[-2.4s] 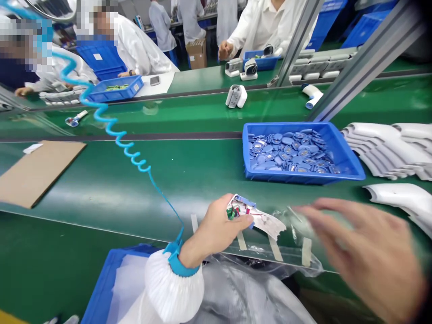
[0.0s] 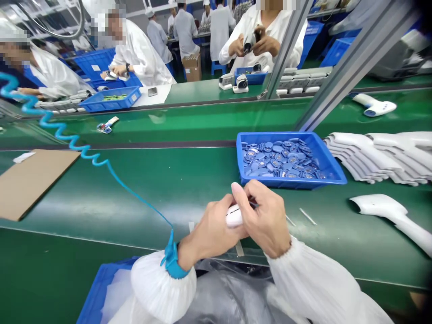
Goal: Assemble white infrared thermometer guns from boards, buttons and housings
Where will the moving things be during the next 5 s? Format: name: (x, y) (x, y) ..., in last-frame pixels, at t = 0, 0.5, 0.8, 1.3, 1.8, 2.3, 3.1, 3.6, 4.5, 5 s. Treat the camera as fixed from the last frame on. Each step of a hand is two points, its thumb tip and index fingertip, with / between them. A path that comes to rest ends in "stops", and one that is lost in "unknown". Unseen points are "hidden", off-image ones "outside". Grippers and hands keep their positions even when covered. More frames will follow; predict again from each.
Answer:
thermometer body with circuit board: (236, 212) (236, 223) (236, 214) (219, 188) (235, 188) (242, 191) (238, 214) (240, 211) (190, 150) (192, 103)
thermometer body with circuit board: (107, 124) (107, 124) (107, 124) (107, 124) (107, 124) (107, 124) (107, 124) (107, 124) (107, 124) (151, 120)
white housing half: (234, 218) (235, 226) (232, 212) (220, 194) (234, 194) (242, 194) (235, 217) (235, 217) (182, 158) hidden
blue oval cap: hidden hidden hidden (254, 148) (246, 187) (250, 205) (255, 230) (261, 229) (201, 148) hidden
left hand: (251, 227)/(247, 215) (249, 232)/(238, 226) (233, 226)/(221, 226) (216, 199)/(216, 196) (235, 197)/(232, 196) (244, 202)/(242, 199) (217, 181)/(215, 203) (224, 192)/(217, 203) (169, 146)/(163, 162) unknown
right hand: (238, 188)/(248, 211) (237, 188)/(239, 210) (246, 171)/(246, 187) (258, 153)/(252, 149) (248, 185)/(236, 179) (253, 193)/(244, 186) (232, 217)/(232, 228) (241, 218)/(235, 223) (275, 236)/(271, 218) unknown

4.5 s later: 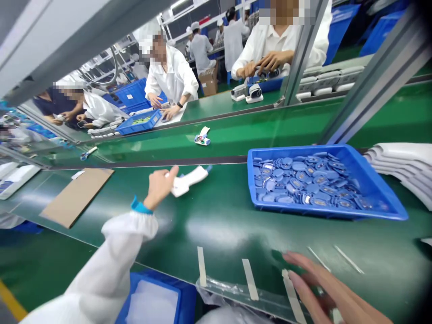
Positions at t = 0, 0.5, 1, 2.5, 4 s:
thermometer body with circuit board: (190, 180) (191, 134) stops
thermometer body with circuit board: (203, 137) (215, 158) (234, 189) (274, 254) (281, 270)
white housing half: outside outside outside (372, 285) (265, 281)

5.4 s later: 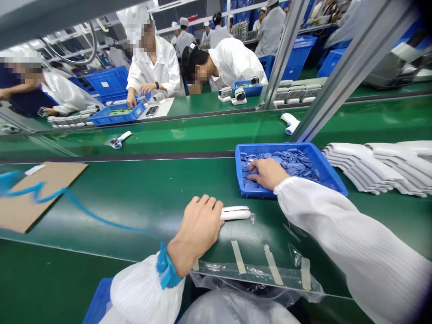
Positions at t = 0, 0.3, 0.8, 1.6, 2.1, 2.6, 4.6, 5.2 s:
thermometer body with circuit board: (233, 212) (210, 198) (235, 204) (244, 228) (240, 230) (229, 230) (238, 125) (238, 125)
thermometer body with circuit board: (120, 140) (120, 140) (120, 140) (120, 140) (120, 140) (120, 140) (197, 132) (249, 238)
white housing half: (234, 216) (211, 198) (234, 207) (243, 230) (238, 230) (226, 232) hidden hidden
blue oval cap: hidden (266, 160) (245, 200) (269, 232) (268, 248) hidden hidden hidden
left hand: (221, 219)/(220, 213) (217, 206)/(210, 206) (236, 216)/(234, 209) (226, 211)/(225, 230) (218, 214)/(224, 227) (222, 189)/(213, 209) (202, 132)/(200, 134) (264, 249)/(257, 240)
right hand: (250, 176)/(250, 171) (264, 165)/(261, 162) (248, 199)/(238, 195) (254, 232)/(250, 229) (250, 225)/(252, 246) (227, 236)/(233, 242) (287, 242)/(279, 228) (257, 235)/(253, 236)

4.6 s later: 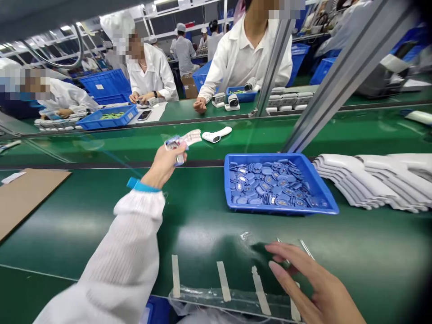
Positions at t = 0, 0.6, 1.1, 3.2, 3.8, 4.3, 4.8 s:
thermometer body with circuit board: (182, 142) outside (192, 256) (180, 301) (212, 318) outside outside
white housing half: hidden hidden hidden (270, 259) (233, 270) (237, 284) (234, 264)
left hand: (188, 142)/(186, 143) (246, 281)/(240, 269) (208, 234)/(205, 226) (214, 234)/(227, 244) (246, 286)/(236, 262) (250, 296)/(247, 274) (242, 278)/(230, 276)
right hand: (273, 270)/(266, 251) (239, 264)/(235, 264) (269, 240)/(273, 242) (292, 276)/(286, 251) (246, 279)/(238, 255) (241, 241)/(253, 280) (238, 220)/(242, 245)

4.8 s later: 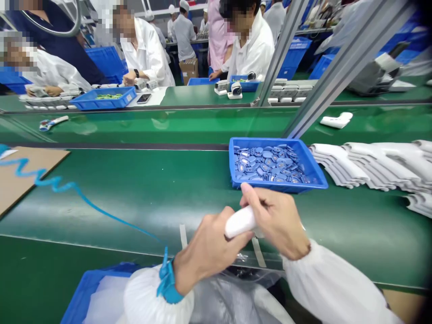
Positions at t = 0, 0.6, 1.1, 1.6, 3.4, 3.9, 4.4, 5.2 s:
thermometer body with circuit board: (241, 221) (227, 207) (229, 203) (228, 206) (223, 197) (221, 188) (221, 184) (245, 151)
white housing half: (241, 222) (227, 210) (229, 203) (229, 207) (216, 203) (214, 190) (216, 187) (234, 144)
left hand: (247, 233)/(236, 233) (219, 215)/(219, 205) (235, 206)/(233, 208) (235, 210)/(234, 209) (228, 214)/(218, 197) (214, 184)/(209, 178) (206, 131)/(214, 159) (230, 91)/(235, 118)
right hand: (247, 185)/(248, 208) (240, 160)/(241, 160) (244, 190)/(239, 188) (246, 198)/(240, 193) unknown

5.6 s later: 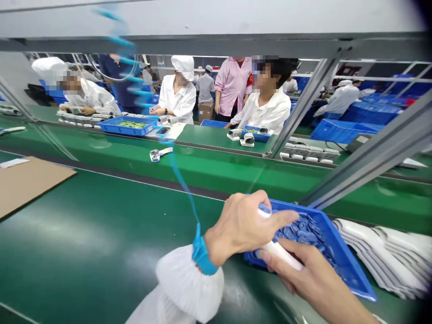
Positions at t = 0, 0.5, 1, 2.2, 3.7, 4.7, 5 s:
thermometer body with circuit board: (277, 248) (213, 160) stops
thermometer body with circuit board: (161, 154) (161, 154) hidden outside outside outside outside
left hand: (287, 211)/(265, 221) (194, 158)/(188, 158) unknown

